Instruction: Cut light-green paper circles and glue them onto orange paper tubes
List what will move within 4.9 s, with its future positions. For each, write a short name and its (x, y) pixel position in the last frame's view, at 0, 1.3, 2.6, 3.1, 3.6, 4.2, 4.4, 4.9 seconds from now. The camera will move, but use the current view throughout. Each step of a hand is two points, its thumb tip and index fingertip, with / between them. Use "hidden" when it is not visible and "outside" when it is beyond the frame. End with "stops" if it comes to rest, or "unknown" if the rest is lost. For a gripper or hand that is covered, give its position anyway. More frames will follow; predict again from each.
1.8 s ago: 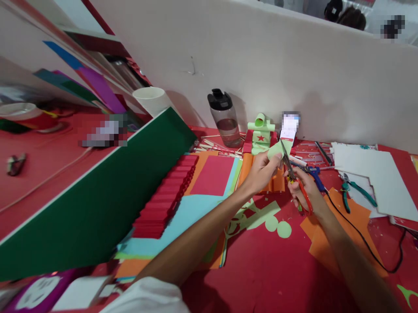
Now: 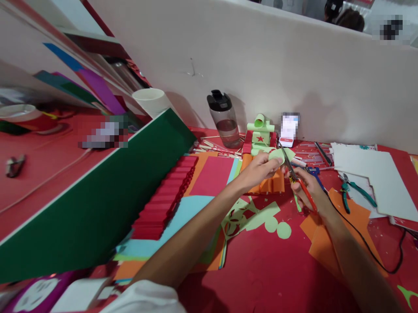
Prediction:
left hand: (286, 160)/(266, 171) (285, 158)/(271, 169) (283, 159)/(271, 169) (287, 154)/(280, 167) (286, 152)/(276, 167) (285, 154)/(275, 167) (284, 157)/(278, 168) (286, 159)/(273, 170)

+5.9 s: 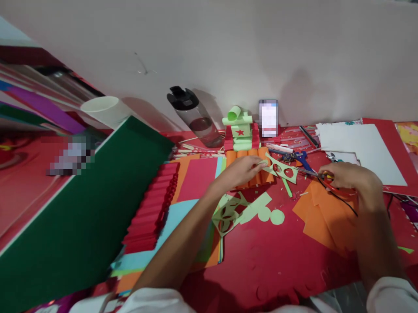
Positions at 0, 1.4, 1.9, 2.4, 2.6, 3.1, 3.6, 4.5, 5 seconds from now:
scissors with red and yellow handles: (323, 177) (314, 184) stops
light-green paper circle piece: (263, 163) (203, 166) (217, 166) (226, 166) (229, 166) (210, 154) (208, 147) (221, 158) (223, 163)
light-green paper strip with round holes: (282, 169) (240, 224) (240, 212) (258, 224) stops
row of orange paper tubes: (251, 171) (251, 171) (251, 171) (251, 171) (244, 170) (237, 173) (241, 169) (246, 167) (247, 167)
left hand: (268, 164)/(266, 171) (211, 172)/(220, 175) unknown
right hand: (332, 185)/(323, 183) (247, 219)/(243, 232) (246, 202)/(233, 207) (266, 190)/(255, 182) (269, 187)/(257, 180) (265, 176)/(257, 166) (266, 165)/(260, 149) (270, 166)/(262, 149) (271, 163)/(263, 150)

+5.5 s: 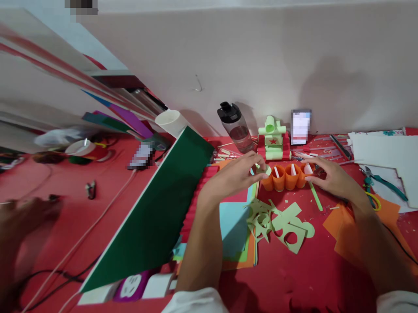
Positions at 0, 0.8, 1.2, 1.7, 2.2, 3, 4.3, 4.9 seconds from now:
light-green paper circle piece: (263, 171) (263, 173) (264, 173) (266, 173) (265, 173) (264, 171) (275, 194) (270, 206)
row of orange paper tubes: (285, 177) (289, 168) (291, 170) (300, 193) stops
blue hot glue gun: (332, 174) (332, 174) (332, 174) (332, 174) (334, 170) (399, 137) (342, 155) (363, 153)
left hand: (266, 174)/(263, 173) (262, 179)/(263, 174) (263, 178)/(261, 179) (267, 177)/(263, 179) (268, 171)/(263, 170) (268, 169)/(264, 171) (281, 194)/(272, 197) (274, 209)/(265, 203)
right hand: (307, 176)/(300, 164) (304, 178)/(297, 166) (304, 179)/(298, 163) (337, 181)/(346, 183) (336, 178)/(340, 178) (396, 150)/(405, 141) (326, 171)/(328, 162) (345, 167)/(345, 161)

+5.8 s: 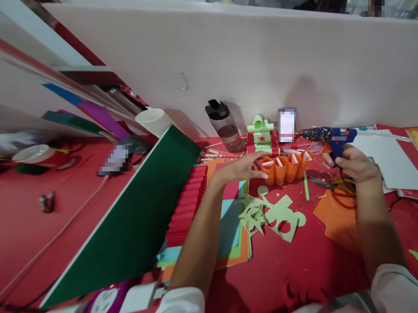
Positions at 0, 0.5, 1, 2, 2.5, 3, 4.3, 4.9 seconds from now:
row of orange paper tubes: (285, 169) (276, 173) (273, 172) (268, 171) (266, 172) (267, 171) (271, 170) (273, 170)
blue hot glue gun: (333, 136) (303, 151) (293, 150) (291, 151) (291, 151) (292, 149) (302, 147) (304, 148)
left hand: (268, 175)/(272, 157) (272, 179)/(273, 170) unknown
right hand: (335, 160)/(332, 162) (290, 158)/(295, 160) (283, 157)/(287, 157) (281, 158)/(286, 160) (281, 157)/(286, 160) (282, 154)/(287, 156) (293, 152)/(300, 159) (294, 154)/(311, 163)

